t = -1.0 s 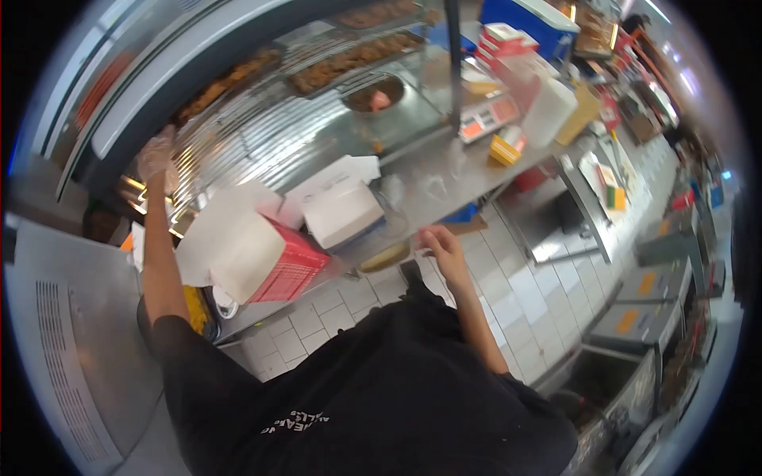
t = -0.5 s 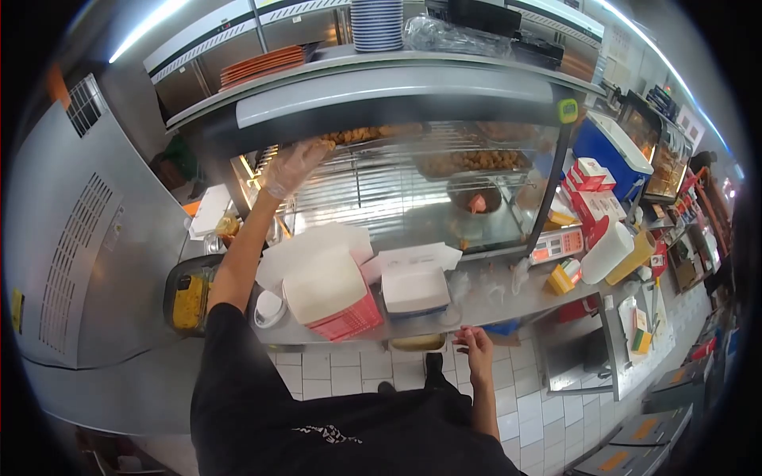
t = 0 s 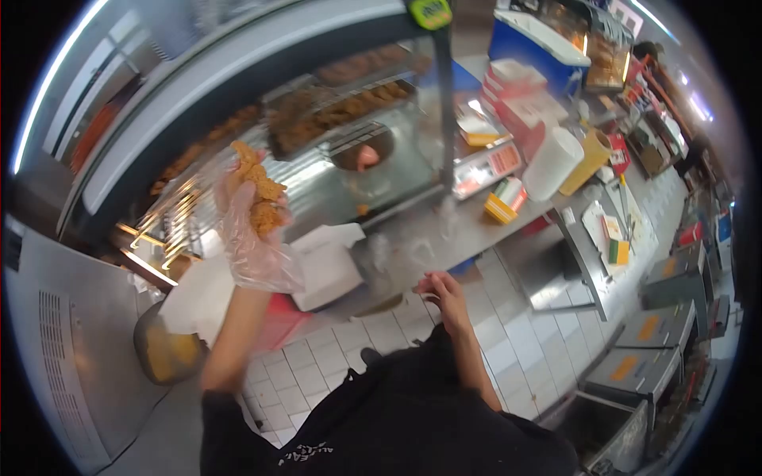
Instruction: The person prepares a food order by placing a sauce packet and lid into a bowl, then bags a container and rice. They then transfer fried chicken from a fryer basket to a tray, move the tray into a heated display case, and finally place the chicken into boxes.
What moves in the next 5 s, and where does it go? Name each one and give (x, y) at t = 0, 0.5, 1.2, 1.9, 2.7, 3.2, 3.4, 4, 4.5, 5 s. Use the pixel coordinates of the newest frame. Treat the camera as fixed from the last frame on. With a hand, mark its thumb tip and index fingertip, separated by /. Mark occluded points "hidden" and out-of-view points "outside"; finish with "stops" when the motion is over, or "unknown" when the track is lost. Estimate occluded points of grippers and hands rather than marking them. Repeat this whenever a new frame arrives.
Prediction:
handful of fried chicken pieces: (258, 188) (483, 115) (473, 139) (473, 139) (473, 139) (473, 139) (473, 139) (473, 139) (473, 139) hidden
handful of fried chicken pieces: hidden hidden hidden hidden hidden hidden hidden (166, 194) (331, 212) (465, 128)
left hand: (255, 184)/(246, 157) (488, 119)/(487, 111) (392, 315)/(386, 314) (157, 219)/(152, 204) (166, 199)/(168, 183) (172, 184)/(169, 179) (175, 182)/(173, 178) (163, 208)/(162, 196) (336, 183)/(329, 171) (490, 119)/(478, 112)
right hand: (435, 277)/(426, 276) (537, 241)/(530, 241) (511, 228)/(503, 231) (425, 265)/(421, 265) (475, 248)/(471, 246) (457, 252)/(453, 251) (455, 258)/(450, 256) (446, 263)/(441, 262) (464, 256)/(459, 256) (534, 232)/(527, 233)

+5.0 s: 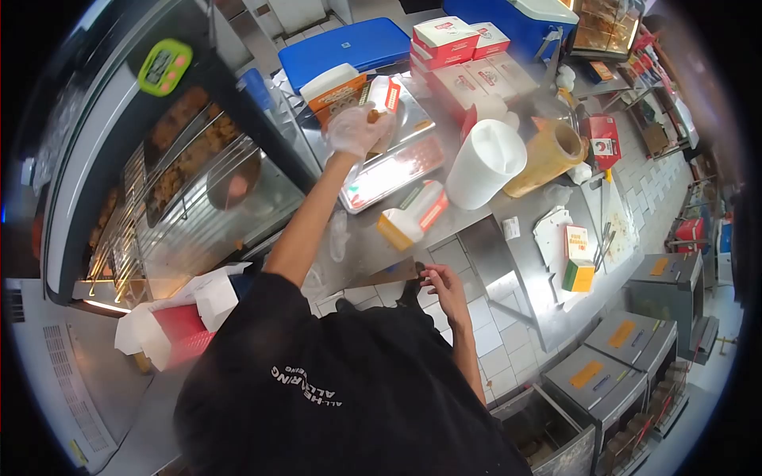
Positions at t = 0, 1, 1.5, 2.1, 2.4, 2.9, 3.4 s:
white takeout box with orange and green stripes: (382, 105) (376, 119) (369, 176) (270, 369) (228, 400) (185, 357) (181, 333)
handful of fried chicken pieces: (373, 117) (373, 131) (364, 204) (289, 381) (239, 404) (195, 366) (189, 333)
left hand: (383, 118)/(370, 107) (307, 321)/(302, 318) (290, 331)/(292, 333) (263, 390)/(273, 374) (233, 414)/(238, 403) (183, 373)/(189, 367) (186, 346)/(192, 341)
right hand: (432, 272)/(426, 268) (393, 128)/(397, 132) (391, 204)/(398, 199) (290, 362)/(297, 360) (235, 391)/(238, 388) (200, 359)/(203, 355) (199, 346)/(206, 335)

